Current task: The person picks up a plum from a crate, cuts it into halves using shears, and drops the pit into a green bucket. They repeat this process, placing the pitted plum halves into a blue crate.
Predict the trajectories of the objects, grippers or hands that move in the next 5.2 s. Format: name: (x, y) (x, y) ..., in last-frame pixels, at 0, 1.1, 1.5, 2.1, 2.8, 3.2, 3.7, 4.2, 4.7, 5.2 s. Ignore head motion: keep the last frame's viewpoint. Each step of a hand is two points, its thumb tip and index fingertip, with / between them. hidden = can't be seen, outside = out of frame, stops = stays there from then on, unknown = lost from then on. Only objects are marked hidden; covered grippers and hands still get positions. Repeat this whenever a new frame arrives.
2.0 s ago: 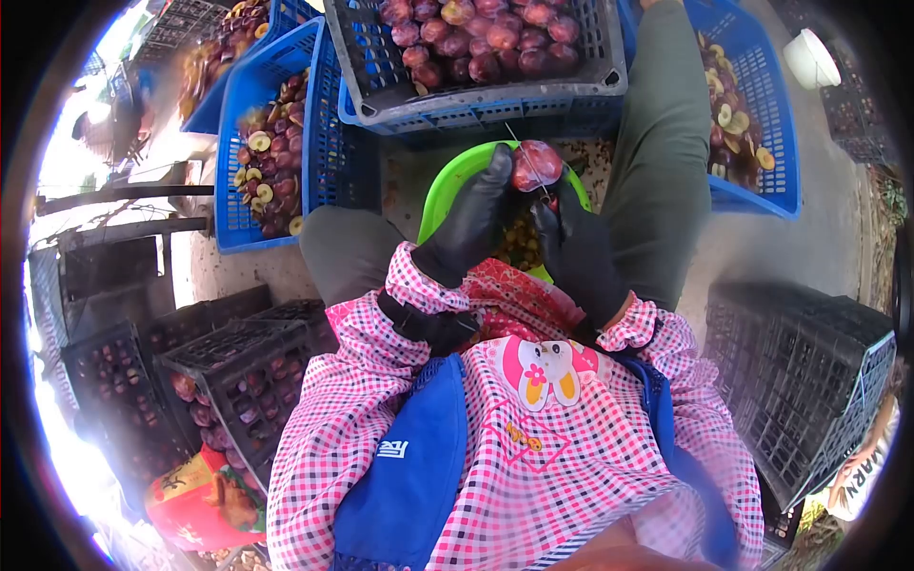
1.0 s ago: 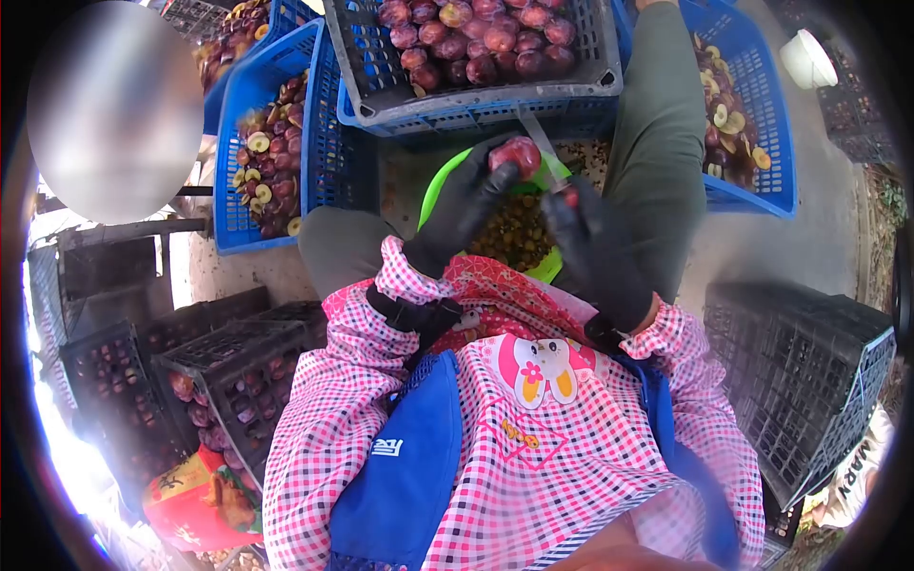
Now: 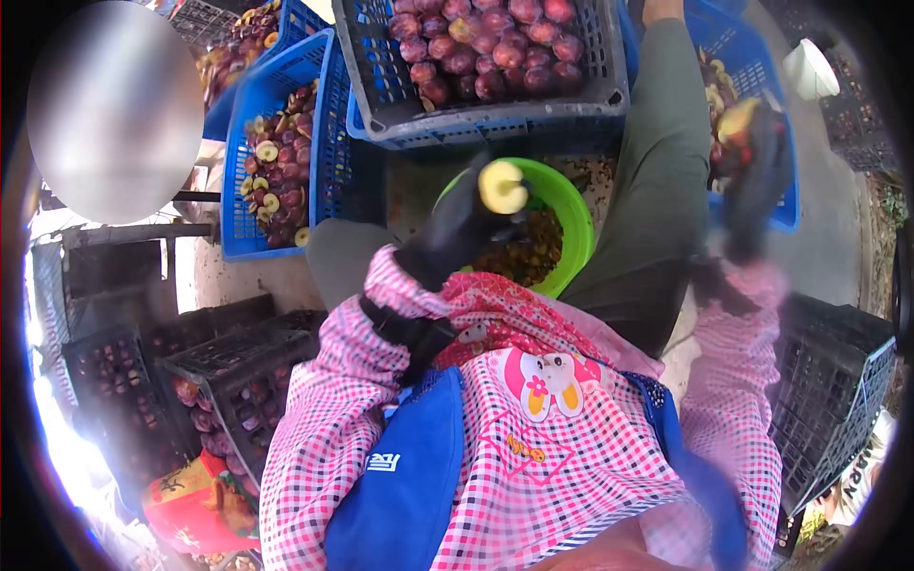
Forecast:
curved knife with red handle: (757, 121) (684, 126) (566, 185) (542, 210) (534, 202) (534, 205) (547, 204) (545, 206) (540, 206) (555, 168)
red plum: hidden (531, 62) (527, 195) (529, 212) (509, 180) (525, 184) (534, 179) (532, 177) (526, 186) (544, 213)
left hand: (490, 190)/(515, 175) (529, 62)/(528, 56) (497, 165)/(544, 173) (511, 196)/(536, 202) (504, 188)/(525, 171) (495, 168)/(535, 173) (522, 187)/(533, 165) (508, 172)/(545, 164) (523, 192)/(531, 167) (512, 198)/(542, 186)
right hand: (754, 119)/(746, 110) (679, 146)/(674, 125) (567, 217)/(570, 219) (541, 239)/(556, 227) (539, 237)/(551, 226) (532, 233)/(544, 219) (540, 229)/(551, 213) (538, 231)/(549, 211) (534, 237)/(541, 222) (518, 236)/(551, 185)

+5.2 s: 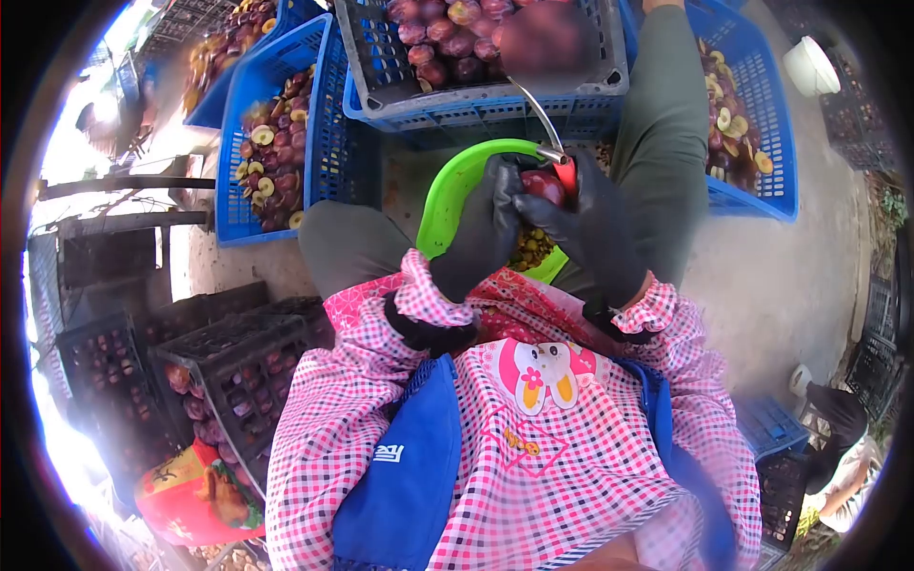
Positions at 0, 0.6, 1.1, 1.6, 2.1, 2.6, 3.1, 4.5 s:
curved knife with red handle: (553, 144) (504, 243) (676, 65) (775, 67) (765, 76) (567, 134) (552, 152) (541, 181)
red plum: (541, 190) (517, 188) (499, 187) hidden hidden hidden hidden hidden
red plum: hidden hidden hidden hidden hidden (538, 142) (531, 166) (525, 151)
left hand: (508, 174)/(539, 164) (536, 194)/(557, 216) (497, 179)/(522, 196) outside outside (506, 112)/(554, 131) (528, 155)/(545, 150) (518, 147)/(537, 144)
right hand: (515, 212)/(548, 162) (526, 265)/(520, 225) (672, 125)/(665, 92) (776, 67)/(767, 60) (759, 96)/(740, 86) (571, 172)/(581, 166) (553, 186)/(553, 189) (536, 211)/(544, 192)

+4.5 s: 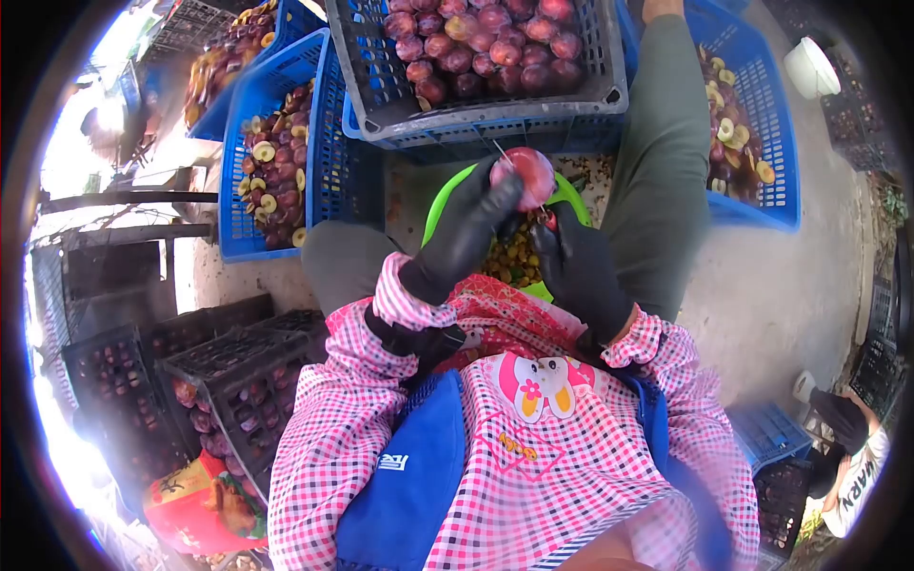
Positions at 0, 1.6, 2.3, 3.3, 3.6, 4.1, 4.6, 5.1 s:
curved knife with red handle: (540, 204) (620, 124) (671, 101) (640, 94) (565, 162) (537, 183) (565, 180) (534, 200)
red plum: (523, 177) (524, 229) (388, 206) hidden hidden hidden hidden hidden
plum half: hidden (596, 188) (643, 110) hidden hidden hidden hidden hidden
red plum: hidden hidden hidden (544, 58) (520, 177) (518, 197) (517, 175) (510, 176)
left hand: (514, 176)/(535, 168) (524, 191)/(549, 237) (370, 135)/(402, 149) (541, 50)/(557, 58) (490, 161)/(527, 159) (489, 179)/(534, 183) (504, 171)/(524, 151) (504, 177)/(521, 163)
right hand: (535, 234)/(543, 215) (578, 202)/(570, 190) (626, 129)/(643, 110) (639, 128)/(633, 117) (568, 200)/(563, 194) (541, 220)/(554, 208) (563, 211)/(558, 216) (536, 233)/(550, 225)

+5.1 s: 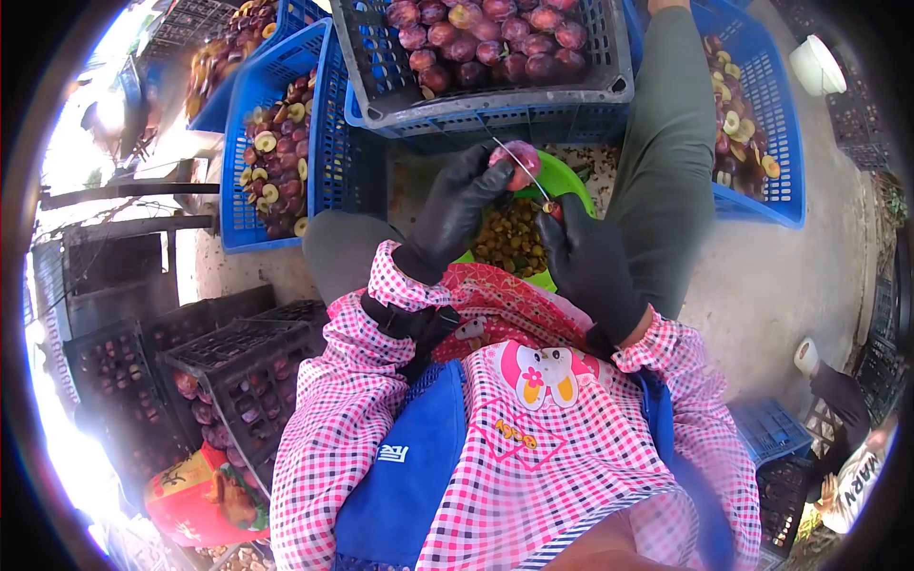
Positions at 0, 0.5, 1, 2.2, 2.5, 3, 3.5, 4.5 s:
curved knife with red handle: (538, 188) (542, 190) (541, 194) (629, 113) (615, 149) (770, 77) (777, 135) (554, 186)
red plum: (514, 164) (531, 170) (526, 170) (536, 205) (533, 197) (301, 173) hidden hidden
plum half: hidden hidden hidden (614, 167) (598, 189) (740, 79) hidden hidden
left hand: (508, 164)/(525, 151) (523, 167)/(538, 150) (519, 182)/(530, 161) (536, 182)/(562, 219) (512, 172)/(551, 195) (295, 110)/(314, 111) (537, 71)/(544, 62) (503, 163)/(547, 175)
right hand: (541, 222)/(555, 214) (537, 222)/(546, 197) (538, 221)/(548, 206) (606, 170)/(593, 163) (615, 171)/(599, 153) (726, 85)/(746, 75) (758, 139)/(759, 130) (560, 228)/(566, 202)

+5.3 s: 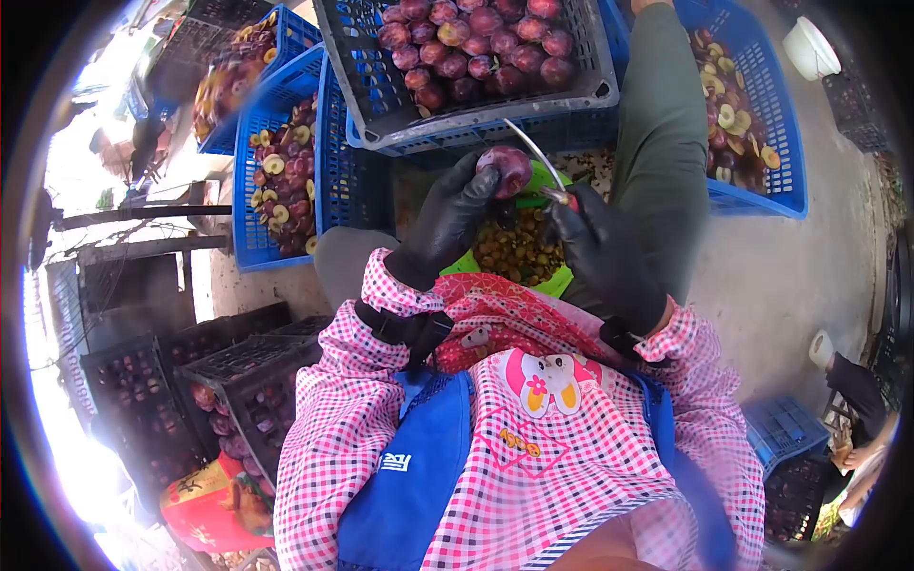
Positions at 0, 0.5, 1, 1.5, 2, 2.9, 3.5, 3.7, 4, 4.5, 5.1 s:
curved knife with red handle: (553, 178) (531, 199) (530, 202) (532, 208) (539, 173) (552, 180) (751, 51) (767, 69) (735, 70) (632, 89) (548, 200)
red plum: (504, 171) (516, 182) (513, 178) (514, 183) (534, 212) (526, 205) (424, 271) (265, 165) hidden hidden hidden
red plum: hidden hidden hidden hidden hidden hidden hidden hidden hidden (524, 52) (528, 208)
left hand: (487, 165)/(515, 162) (520, 189)/(523, 171) (502, 185)/(523, 163) (522, 202)/(512, 163) (505, 191)/(529, 182) (509, 175)/(559, 204) (420, 190)/(457, 210) (267, 108)/(266, 98) (461, 31)/(448, 23) (506, 37)/(539, 51) (497, 186)/(539, 196)
right hand: (552, 218)/(551, 210) (532, 229)/(542, 215) (529, 233)/(538, 208) (518, 234)/(524, 224) (508, 245)/(543, 181) (553, 207)/(561, 169) (718, 52)/(731, 48) (744, 61)/(745, 56) (717, 78)/(723, 72) (639, 134)/(636, 120) (555, 231)/(564, 226)

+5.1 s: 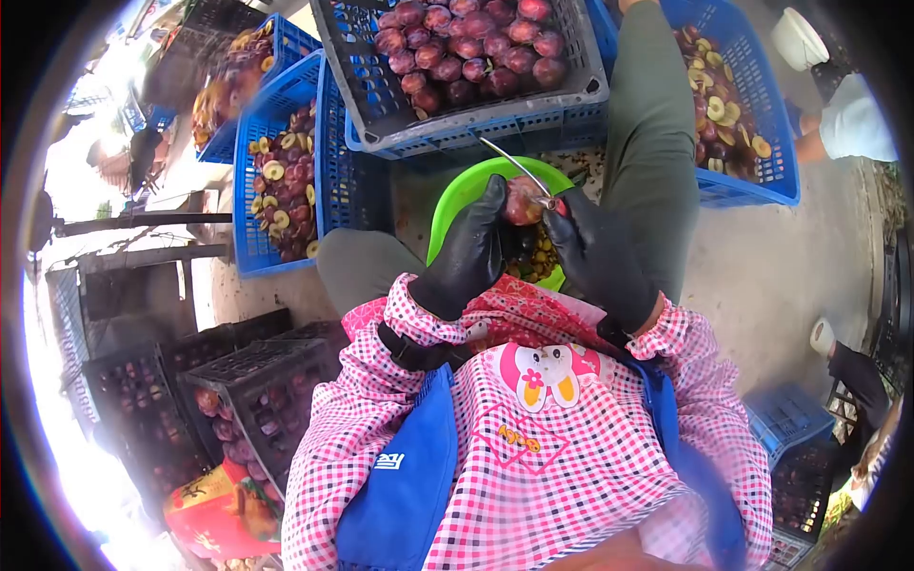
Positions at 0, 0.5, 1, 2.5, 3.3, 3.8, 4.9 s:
curved knife with red handle: (541, 191) (546, 200) (528, 196) (529, 193) (540, 164) (513, 227) (761, 45)
red plum: (523, 200) (514, 186) (504, 175) (518, 171) (530, 197) hidden (273, 149)
left hand: (492, 180)/(532, 188) (499, 180)/(520, 175) (492, 175)/(510, 164) (511, 170)/(528, 157) (500, 178)/(529, 179) (529, 218)/(551, 224) (283, 131)/(276, 122)
right hand: (549, 220)/(558, 216) (557, 225)/(551, 238) (533, 225)/(546, 219) (527, 224)/(537, 205) (527, 216)/(555, 175) (525, 256)/(545, 221) (755, 64)/(743, 48)

